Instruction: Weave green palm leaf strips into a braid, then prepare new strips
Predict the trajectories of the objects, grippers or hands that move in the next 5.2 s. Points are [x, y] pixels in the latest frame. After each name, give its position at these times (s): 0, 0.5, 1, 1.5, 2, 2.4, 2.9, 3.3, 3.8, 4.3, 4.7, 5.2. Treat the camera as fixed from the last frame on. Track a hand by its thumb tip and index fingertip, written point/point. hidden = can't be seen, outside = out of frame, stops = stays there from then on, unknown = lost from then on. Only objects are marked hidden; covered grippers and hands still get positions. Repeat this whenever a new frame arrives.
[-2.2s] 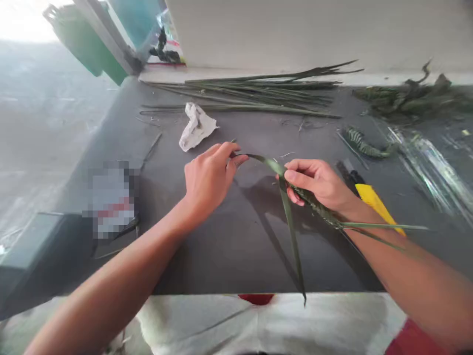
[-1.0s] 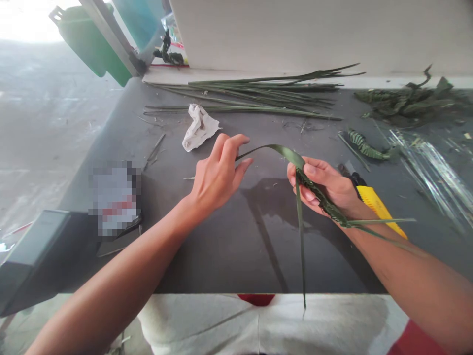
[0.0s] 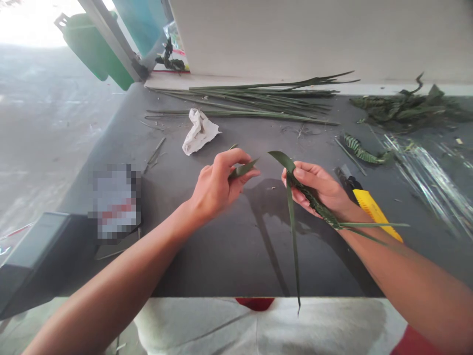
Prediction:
green palm leaf braid with loose ends: [307, 194] [304, 196] [304, 200] [299, 206] [299, 206] [299, 206] [299, 205] [299, 203] [299, 201] [301, 197] [299, 200] [296, 203]
left hand: [255, 172]/[244, 159] [245, 141]/[247, 168] [258, 162]/[256, 180] [266, 174]/[257, 183] [263, 175]/[259, 174] [270, 181]/[266, 181] [275, 186]/[264, 157] [272, 187]/[268, 163] [277, 204]/[269, 161] [284, 215]/[273, 163] [280, 187]/[275, 171] [281, 196]/[272, 170]
right hand: [291, 173]/[287, 181] [285, 175]/[288, 186] [282, 180]/[285, 188] [273, 186]/[277, 191] [273, 183]/[277, 189] [271, 185]/[276, 189] [271, 184]/[277, 189] [272, 179]/[278, 187] [274, 178]/[278, 186] [279, 169]/[282, 180] [278, 173]/[281, 180] [272, 177]/[276, 184]

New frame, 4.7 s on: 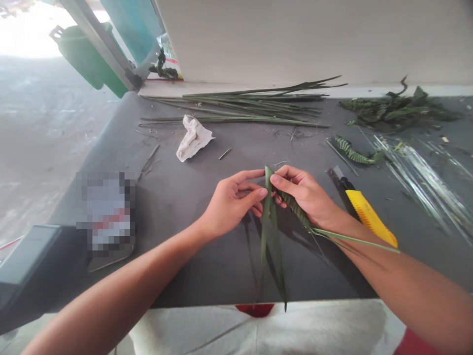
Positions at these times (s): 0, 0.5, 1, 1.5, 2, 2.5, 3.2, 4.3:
green palm leaf braid with loose ends: [292, 203] [289, 206] [289, 207] [293, 205] [295, 206] [295, 207] [292, 208] [291, 214]
left hand: [273, 191]/[268, 174] [275, 199]/[265, 174] [274, 203]/[270, 173] [265, 190]/[264, 189] [256, 194]/[257, 193] [258, 188]/[258, 194] [254, 190]/[255, 196] [252, 198]/[252, 199]
right hand: [270, 177]/[274, 184] [264, 181]/[269, 188] [265, 181]/[267, 186] [270, 178]/[269, 183] [266, 180]/[270, 181] [269, 181]/[270, 183] [264, 187]/[271, 192] [259, 197]/[267, 196]

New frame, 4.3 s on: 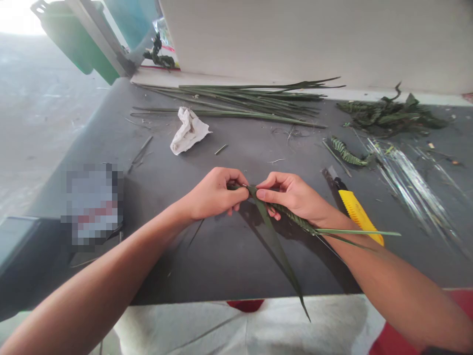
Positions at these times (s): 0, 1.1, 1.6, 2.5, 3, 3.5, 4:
green palm leaf braid with loose ends: [285, 212] [293, 202] [293, 198] [288, 209] stops
left hand: [247, 195]/[247, 196] [240, 168]/[239, 176] [254, 194]/[244, 188] [268, 190]/[245, 190] [263, 178]/[241, 184] [261, 183]/[245, 180] [256, 174]/[242, 167]
right hand: [254, 194]/[262, 194] [265, 177]/[270, 174] [268, 172]/[275, 170] [258, 184]/[267, 178] stops

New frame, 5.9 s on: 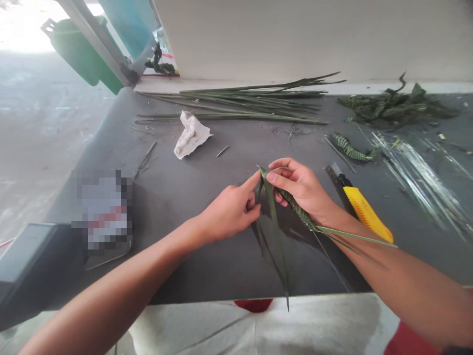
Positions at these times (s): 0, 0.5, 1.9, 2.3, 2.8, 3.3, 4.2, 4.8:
green palm leaf braid with loose ends: [293, 204] [294, 202] [293, 205] [291, 205] [287, 207] stops
left hand: [257, 208]/[265, 173] [261, 202]/[268, 174] [262, 198]/[259, 171] [264, 201]/[263, 207] [274, 190]/[270, 199] [269, 191]/[264, 199] [276, 201]/[263, 202] [274, 200]/[266, 201]
right hand: [266, 176]/[272, 169] [267, 174]/[271, 170] [265, 177]/[262, 169] [264, 179]/[261, 170] [262, 181]/[259, 173] [264, 180]/[258, 175] stops

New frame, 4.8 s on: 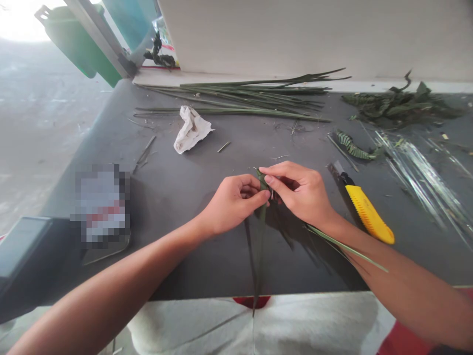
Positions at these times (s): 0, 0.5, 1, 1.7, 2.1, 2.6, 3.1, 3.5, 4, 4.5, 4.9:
left hand: [275, 198]/[267, 199] [265, 189]/[263, 192] [260, 188]/[261, 190] [256, 186]/[256, 188] [256, 187]/[256, 188] [253, 178]/[251, 182] [252, 173]/[248, 168] [255, 184]/[261, 168] [259, 185]/[265, 181] [259, 185]/[264, 183] [262, 187]/[264, 176]
right hand: [266, 179]/[257, 173] [263, 180]/[256, 175] [263, 179]/[256, 176] [263, 184]/[254, 179] [261, 185]/[255, 178] [259, 186]/[256, 176] [261, 183]/[259, 175] [259, 185]/[259, 177] [260, 186]/[259, 179] [258, 188]/[258, 181] [258, 191]/[260, 184]

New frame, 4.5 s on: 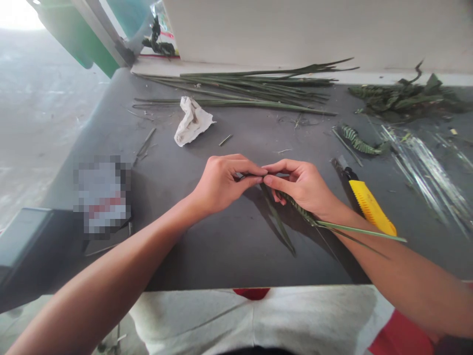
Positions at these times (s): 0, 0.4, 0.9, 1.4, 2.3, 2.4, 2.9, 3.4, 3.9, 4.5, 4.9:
green palm leaf braid with loose ends: [292, 201] [293, 202] [293, 202] [296, 201] [298, 199] [298, 199] [301, 194] [300, 199] stops
left hand: [262, 178]/[267, 176] [265, 180]/[267, 170] [264, 181]/[263, 167] [257, 167]/[255, 162] [244, 163]/[250, 161] [243, 163]/[251, 150] [240, 155]/[239, 148] [285, 193]/[262, 196] [281, 183]/[258, 182] [268, 178]/[261, 183] [270, 182]/[263, 183]
right hand: [261, 181]/[260, 174] [261, 184]/[263, 177] [263, 182]/[267, 173] [266, 177]/[273, 171] [268, 176]/[273, 169] [269, 174]/[274, 168] [273, 170]/[276, 160] [273, 177]/[273, 164] [271, 178]/[274, 167] [271, 174]/[275, 164] [270, 172]/[277, 164]

